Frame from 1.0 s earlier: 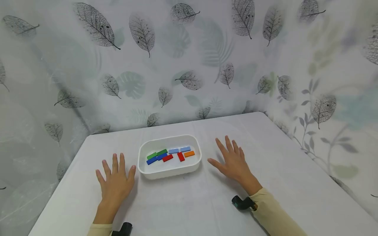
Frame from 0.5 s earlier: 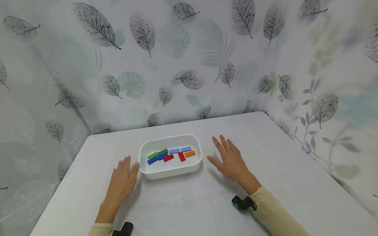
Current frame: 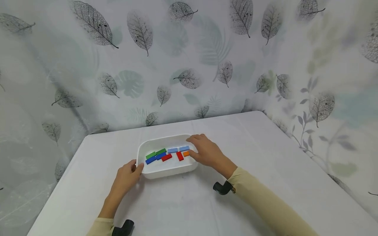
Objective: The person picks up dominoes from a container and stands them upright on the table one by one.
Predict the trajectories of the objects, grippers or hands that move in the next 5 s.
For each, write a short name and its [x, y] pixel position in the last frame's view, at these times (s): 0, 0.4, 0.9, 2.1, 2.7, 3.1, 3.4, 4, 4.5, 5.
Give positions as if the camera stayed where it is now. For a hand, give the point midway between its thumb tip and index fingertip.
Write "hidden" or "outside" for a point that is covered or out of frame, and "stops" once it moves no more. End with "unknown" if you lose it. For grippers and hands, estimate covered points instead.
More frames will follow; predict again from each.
red domino: [180, 156] [180, 156] hidden [175, 156] [175, 154] [176, 148] [178, 144] [186, 139] [193, 137] [202, 136]
right hand: [189, 147] [181, 150] [179, 155] [177, 159] [176, 157] [176, 151] [177, 148] [185, 143] [193, 140] [201, 138]

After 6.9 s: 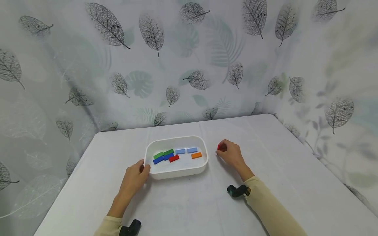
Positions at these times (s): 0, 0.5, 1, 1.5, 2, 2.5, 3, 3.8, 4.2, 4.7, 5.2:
orange domino: [197, 155] [197, 155] [197, 155] [197, 155] hidden hidden hidden hidden [188, 151] [190, 147] [192, 141]
right hand: [219, 150] [220, 149] [215, 140] [191, 148] [190, 155] [190, 157] [192, 158] [190, 155] [189, 152] [188, 148] [192, 143]

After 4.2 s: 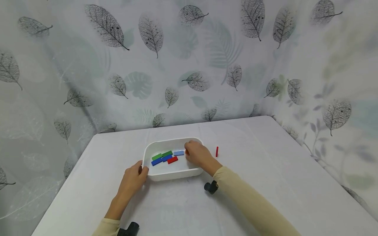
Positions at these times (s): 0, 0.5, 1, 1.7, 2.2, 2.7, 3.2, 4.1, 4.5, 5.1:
orange domino: [187, 152] [188, 148] [190, 142] [201, 138] [210, 139] [216, 141] [222, 143] [223, 148] stops
right hand: [188, 153] [187, 150] [190, 144] [201, 140] [209, 140] [216, 142] [221, 144] [223, 147] stops

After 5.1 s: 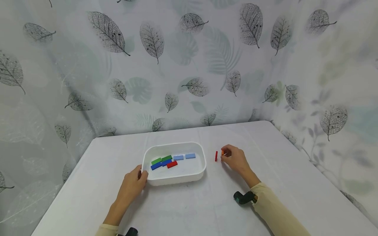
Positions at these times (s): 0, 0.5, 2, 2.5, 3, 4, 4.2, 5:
right hand: [224, 153] [224, 152] [190, 151] [186, 155] [187, 158] [188, 161] stops

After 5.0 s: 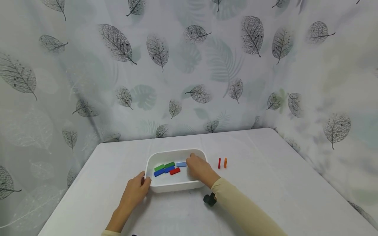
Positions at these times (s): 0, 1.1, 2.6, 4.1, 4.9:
light blue domino: hidden [188, 166] [188, 163] [205, 153] [218, 149]
right hand: [190, 169] [188, 169] [185, 164] [205, 155] [218, 151]

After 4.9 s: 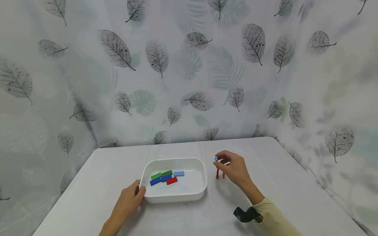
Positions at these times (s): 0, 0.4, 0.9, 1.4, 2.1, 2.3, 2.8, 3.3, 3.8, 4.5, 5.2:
light blue domino: [216, 159] [225, 158] [230, 162] [230, 169] [231, 171] [230, 171] stops
right hand: [217, 160] [225, 160] [230, 163] [230, 169] [232, 174] [232, 174] [232, 174] [217, 161] [190, 164] [182, 171] [178, 178]

